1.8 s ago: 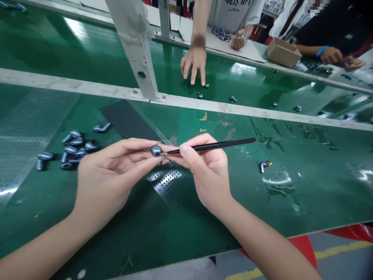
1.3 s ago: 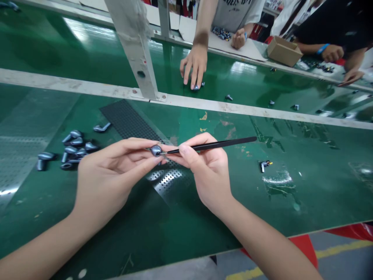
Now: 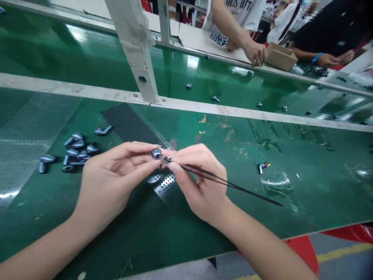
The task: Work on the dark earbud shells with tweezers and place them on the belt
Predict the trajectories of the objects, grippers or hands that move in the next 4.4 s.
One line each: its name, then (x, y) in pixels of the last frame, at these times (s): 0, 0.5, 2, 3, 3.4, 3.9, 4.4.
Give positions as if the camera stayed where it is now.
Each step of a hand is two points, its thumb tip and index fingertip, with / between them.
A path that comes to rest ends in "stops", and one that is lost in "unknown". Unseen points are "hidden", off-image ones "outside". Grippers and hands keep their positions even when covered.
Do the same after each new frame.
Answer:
black tweezers: (224, 182) (210, 213) (189, 165) (175, 193) (171, 190) (170, 190) (186, 165)
dark blue earbud shell: (156, 154) (156, 153) (79, 144) hidden hidden hidden hidden
left hand: (161, 161)/(157, 149) (164, 162)/(158, 149) (73, 147)/(84, 143) (135, 177)/(148, 160) (135, 174)/(149, 161) stops
right hand: (171, 164)/(167, 174) (163, 176)/(160, 174) (158, 166)/(157, 164) (156, 174)/(150, 185) (152, 176)/(141, 179) (152, 177)/(136, 178) (155, 160)/(154, 158)

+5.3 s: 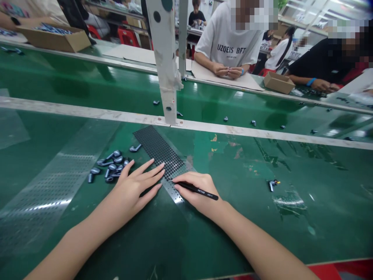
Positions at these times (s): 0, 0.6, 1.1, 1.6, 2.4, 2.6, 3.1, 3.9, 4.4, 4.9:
black tweezers: (195, 189) (194, 189) (196, 183) (219, 160) (211, 156) (210, 154) (199, 74) hidden hidden hidden
dark blue earbud shell: (180, 114) hidden hidden hidden (156, 105) (140, 100) hidden hidden hidden hidden
left hand: (159, 187)/(167, 174) (159, 187)/(167, 173) (159, 186)/(167, 174) (159, 155)/(158, 152) (163, 102)/(159, 100) (146, 97)/(143, 101) (142, 57)/(142, 51) (159, 96)/(159, 93) (152, 94)/(163, 84) (152, 91)/(164, 81)
right hand: (175, 185)/(169, 186) (172, 186)/(168, 184) (172, 182)/(172, 181) (202, 152)/(202, 153) (199, 157)/(197, 152) (200, 153)/(197, 151) (179, 45)/(176, 75) unknown

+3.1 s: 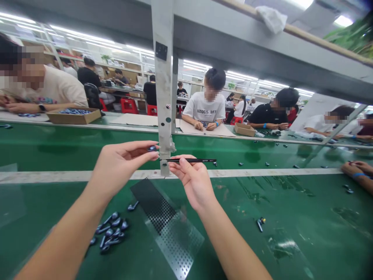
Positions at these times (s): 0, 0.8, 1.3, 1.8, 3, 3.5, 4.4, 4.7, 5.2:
black tweezers: (188, 160) (206, 167) (209, 170) (209, 172) (194, 230) (202, 229) (215, 217) (217, 214) (202, 216)
dark blue earbud shell: (153, 149) (165, 171) (166, 171) (166, 171) (164, 170) (163, 170) (165, 170) (165, 169) (119, 214)
left hand: (159, 153)/(157, 145) (170, 176)/(169, 173) (167, 176)/(173, 171) (168, 175)/(174, 171) (163, 174)/(166, 170) (161, 175)/(164, 170) (163, 172)/(165, 169) (163, 174)/(166, 170) (120, 211)/(123, 209)
right hand: (179, 156)/(176, 158) (183, 164)/(184, 170) (186, 165)/(185, 172) (186, 167)/(183, 173) (166, 197)/(160, 191) (171, 196)/(168, 189) (177, 191)/(174, 187) (179, 191)/(175, 186) (181, 216)/(181, 216)

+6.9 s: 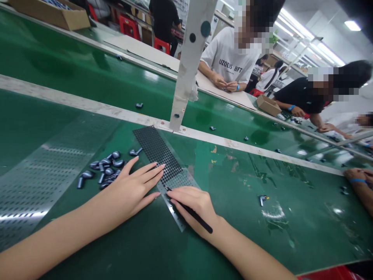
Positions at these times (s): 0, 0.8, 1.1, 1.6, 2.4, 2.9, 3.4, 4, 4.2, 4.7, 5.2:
black tweezers: (190, 212) (190, 208) (191, 205) (189, 208) (200, 191) (205, 168) (206, 170) (222, 101) (272, 85) (307, 101) (325, 106)
dark blue earbud shell: (207, 121) (207, 121) (207, 121) (207, 121) (207, 121) (146, 106) (150, 97) (161, 71) (190, 78) (196, 104) (194, 109)
left hand: (158, 192)/(168, 175) (159, 191)/(167, 175) (159, 191)/(166, 175) (158, 190)/(166, 175) (161, 191)/(167, 176) (150, 107)/(145, 103) (154, 105)/(151, 99) (172, 86)/(166, 82) (199, 99)/(193, 81) (207, 120)/(205, 100) (205, 123)/(198, 99)
right hand: (173, 200)/(163, 198) (172, 199)/(162, 194) (170, 198)/(165, 190) (170, 200)/(162, 194) (176, 192)/(176, 182) (200, 165)/(198, 161) (199, 167)/(194, 164) (207, 82)/(199, 94) (247, 62)/(234, 80) (264, 79)/(252, 101) (258, 88)/(255, 106)

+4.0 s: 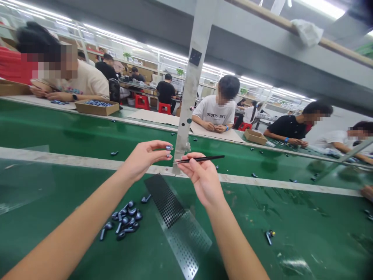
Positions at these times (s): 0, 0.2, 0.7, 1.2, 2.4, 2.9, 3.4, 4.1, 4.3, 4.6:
black tweezers: (199, 159) (214, 156) (225, 162) (228, 165) (237, 176) (225, 224) (232, 214) (235, 220) (235, 222) (235, 216)
dark blue earbud shell: (168, 149) (182, 155) (187, 166) (187, 169) (187, 169) (184, 166) stops
left hand: (174, 150)/(170, 147) (187, 162)/(185, 151) (191, 173)/(190, 162) (190, 175)/(186, 162) (185, 174)/(186, 162) (181, 172)/(185, 159) (181, 172)/(185, 159) (183, 169)/(185, 157) stops
right hand: (189, 156)/(188, 156) (200, 152)/(200, 154) (206, 158)/(207, 163) (204, 161)/(206, 167) (202, 172)/(200, 173) (190, 187)/(186, 185) (198, 188)/(195, 184) (197, 188)/(195, 184) (197, 189)/(194, 185) (198, 187)/(197, 183)

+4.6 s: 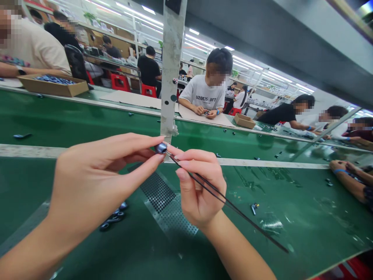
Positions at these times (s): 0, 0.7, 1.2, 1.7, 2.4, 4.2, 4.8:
black tweezers: (226, 201) (231, 191) (200, 213) (197, 205) (198, 209) (194, 174) (192, 175)
dark blue earbud shell: (161, 148) (157, 149) (107, 208) hidden hidden hidden hidden
dark blue earbud shell: hidden hidden hidden hidden (163, 148) (99, 139) (120, 158)
left hand: (164, 152)/(169, 137) (158, 151)/(161, 143) (102, 204)/(110, 204) (169, 224)/(176, 205) (170, 218)/(183, 195) (114, 140)/(111, 137) (148, 151)/(146, 146)
right hand: (182, 172)/(179, 167) (188, 171)/(189, 164) (182, 212)/(178, 210) (183, 204)/(177, 202) (184, 203)/(177, 201) (184, 171)/(184, 172) (182, 173)/(182, 175)

